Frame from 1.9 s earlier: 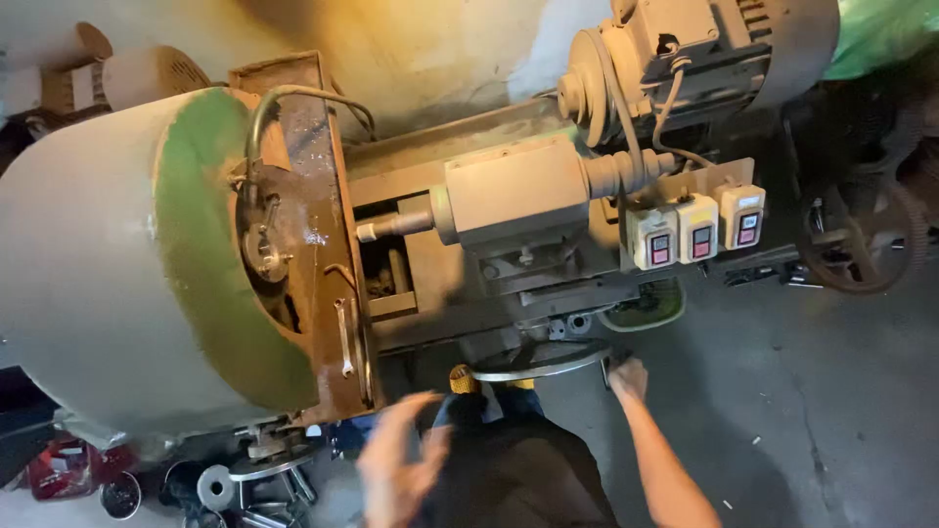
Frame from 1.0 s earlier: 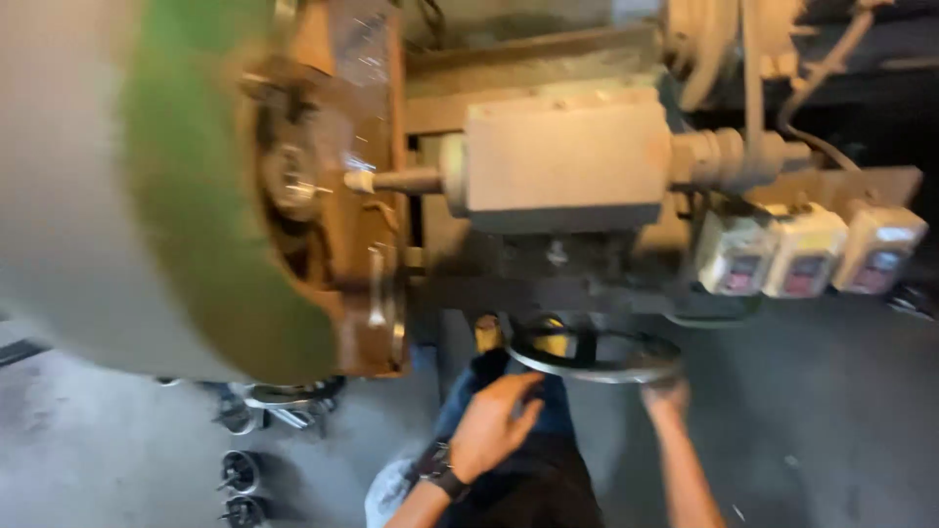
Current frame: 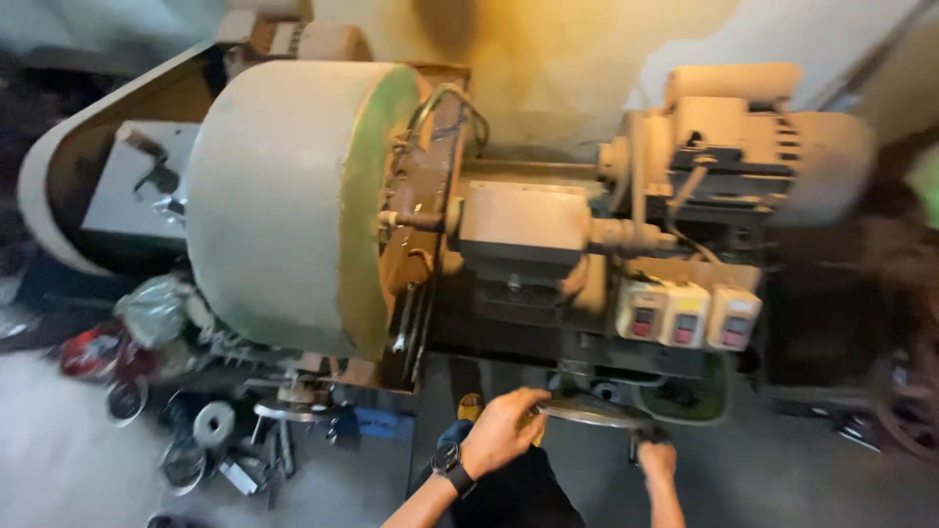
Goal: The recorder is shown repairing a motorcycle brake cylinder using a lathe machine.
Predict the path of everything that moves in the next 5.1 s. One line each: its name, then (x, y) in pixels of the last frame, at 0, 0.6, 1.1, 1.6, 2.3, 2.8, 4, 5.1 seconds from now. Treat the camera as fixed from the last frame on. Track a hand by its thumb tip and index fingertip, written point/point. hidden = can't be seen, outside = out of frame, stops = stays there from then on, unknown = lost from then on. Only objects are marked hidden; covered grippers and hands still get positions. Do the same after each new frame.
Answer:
metal handwheel with crank handle: (593, 412) (607, 384) (607, 384) (607, 384) (588, 363) (602, 367) (599, 369) (591, 372)
sliding spindle carriage with motor: (525, 227) (517, 184) (517, 184) (517, 184) (538, 188) (551, 184) (531, 181) (518, 180)
left hand: (544, 417)/(547, 395) (641, 263)/(645, 228) (630, 260)/(636, 229) (611, 307)/(616, 275) (556, 248)/(560, 200) (559, 249)/(573, 192) (565, 254)/(556, 195) (554, 250)/(545, 195)
right hand: (640, 430)/(648, 434) (682, 267)/(742, 241) (713, 259)/(730, 245) (717, 303)/(717, 299) (640, 389)/(647, 389) (654, 392)/(665, 395) (623, 387)/(628, 391) (547, 385)/(546, 392)

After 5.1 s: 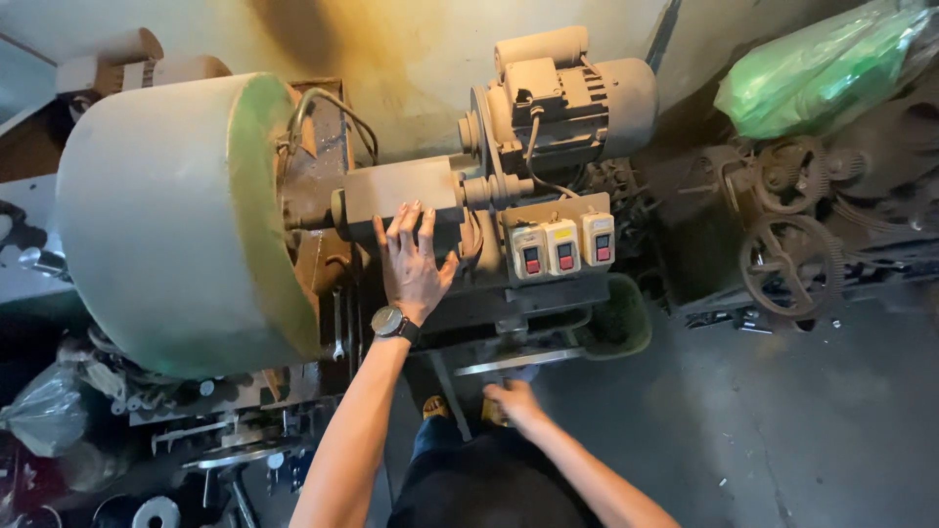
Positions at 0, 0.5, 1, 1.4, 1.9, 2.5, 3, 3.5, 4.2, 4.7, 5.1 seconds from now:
left hand: (452, 255)/(429, 207) (458, 261)/(435, 207) (430, 257)/(419, 208) (443, 255)/(428, 206) (449, 259)/(432, 204) (439, 256)/(426, 204) (463, 260)/(445, 205) (459, 259)/(441, 206) (471, 258)/(445, 206) (471, 255)/(445, 203) (466, 253)/(444, 205)
right hand: (489, 388)/(489, 395) (569, 367)/(578, 373) (453, 392)/(456, 401) (529, 382)/(532, 384) (567, 372)/(576, 377) (460, 391)/(465, 397) (573, 369)/(579, 378) (490, 388)/(493, 399) (566, 373)/(569, 379) (536, 378)/(541, 387) (470, 392)/(473, 399)

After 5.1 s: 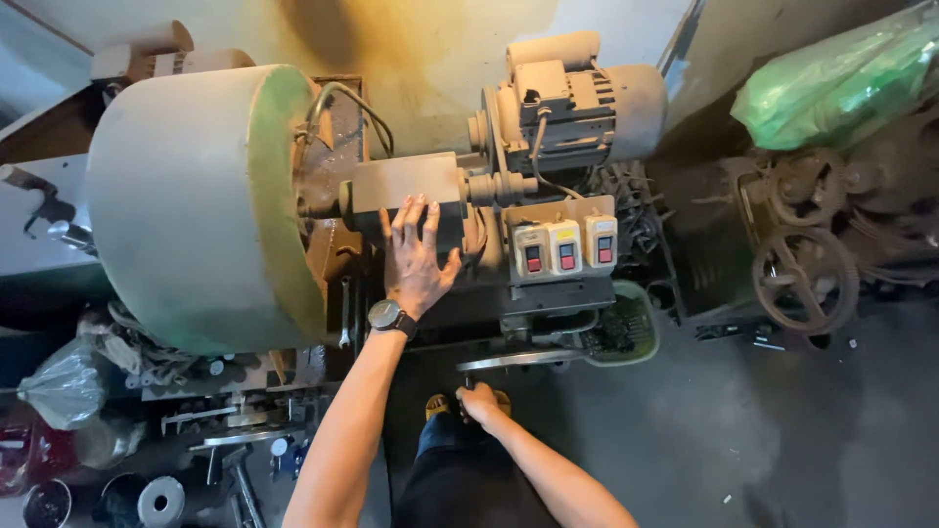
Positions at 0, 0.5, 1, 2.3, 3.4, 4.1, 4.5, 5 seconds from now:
left hand: (455, 251)/(433, 202) (459, 254)/(433, 200) (458, 262)/(433, 205) (458, 271)/(435, 210) (462, 272)/(442, 213) (454, 269)/(436, 210) stops
right hand: (460, 392)/(462, 399) (564, 367)/(568, 376) (486, 387)/(492, 397) (477, 396)/(486, 406) (547, 393)/(551, 402) (521, 391)/(520, 396) (576, 385)/(584, 389) (457, 398)/(461, 409)

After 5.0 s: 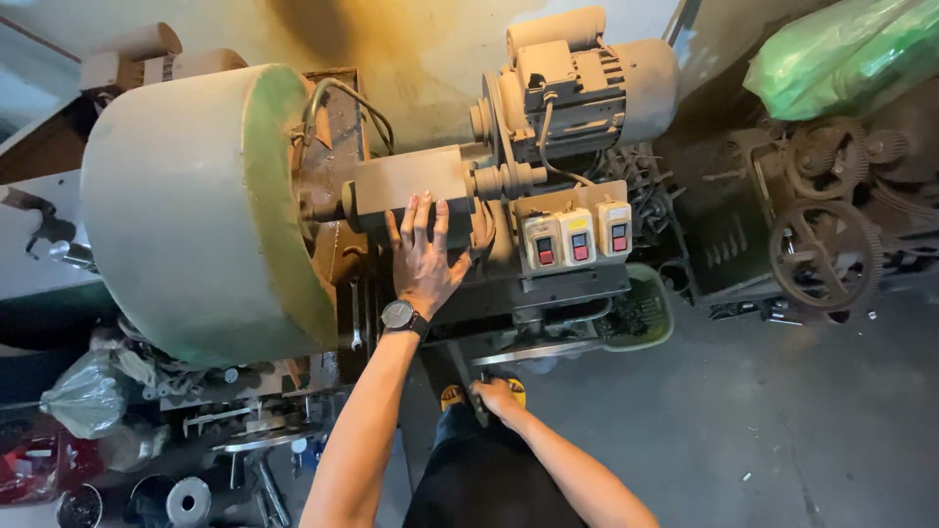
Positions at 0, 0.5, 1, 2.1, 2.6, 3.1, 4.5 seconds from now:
right hand: (474, 386)/(479, 396) (570, 370)/(570, 374) (555, 375)/(559, 382) (595, 361)/(602, 369) (471, 388)/(476, 396) (578, 365)/(578, 368) (594, 364)/(603, 368)

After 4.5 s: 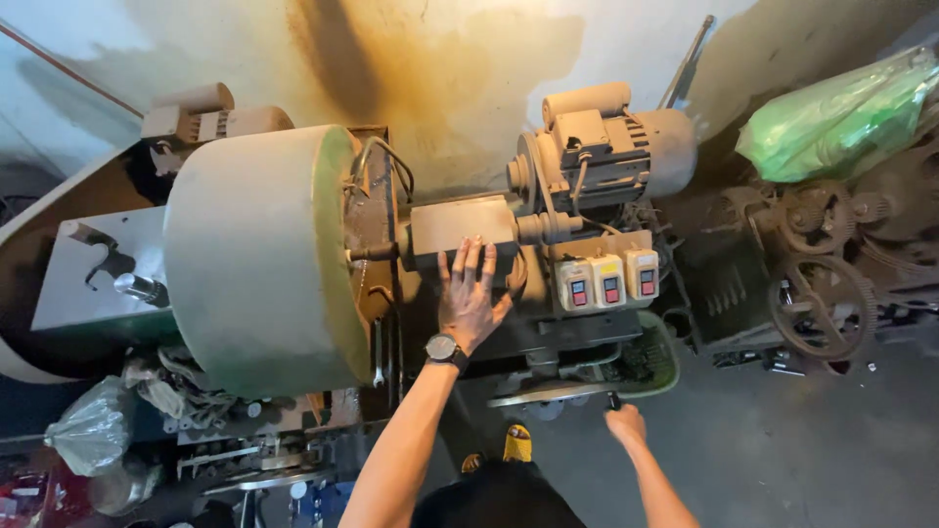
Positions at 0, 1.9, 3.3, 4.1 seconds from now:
metal handwheel with crank handle: (552, 393) (558, 428) (551, 392) (546, 393)
sliding spindle carriage with motor: (462, 232) hidden (471, 216) (486, 206)
right hand: (608, 410)/(617, 415) outside (487, 427)/(492, 438) (597, 414)/(603, 424)

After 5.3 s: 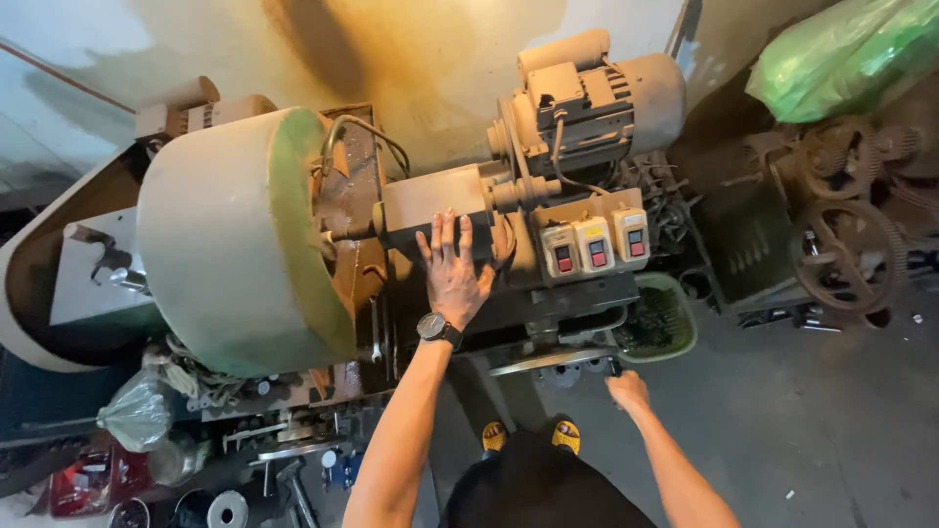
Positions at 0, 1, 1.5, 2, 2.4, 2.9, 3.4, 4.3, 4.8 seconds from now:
metal handwheel with crank handle: (555, 359) (552, 360) (570, 355) (570, 355) (570, 355) (541, 372) (556, 370) (579, 361) (579, 361)
grey-green curved chuck guard: (245, 243) (245, 243) (245, 243) (245, 243) (245, 243) (245, 243) (245, 243) (282, 247) (164, 74)
sliding spindle carriage with motor: (436, 205) (472, 193) (472, 193) (472, 193) (472, 193) (428, 218) (456, 212) (514, 191) (514, 191)
left hand: (490, 267)/(463, 217) (521, 363)/(511, 330) (600, 319)/(602, 275) (599, 292)/(591, 249) (610, 299)/(587, 255) (529, 376)/(521, 352) (549, 361)/(540, 335) (310, 358)/(253, 348) (103, 123)/(69, 89)
right hand: (608, 377)/(616, 385) (587, 390)/(583, 387) (649, 317)/(658, 295) (628, 296)/(628, 249) (620, 295)/(623, 253) (582, 397)/(593, 391) (548, 434)/(551, 439) (481, 431)/(475, 422) (391, 400)/(392, 388)

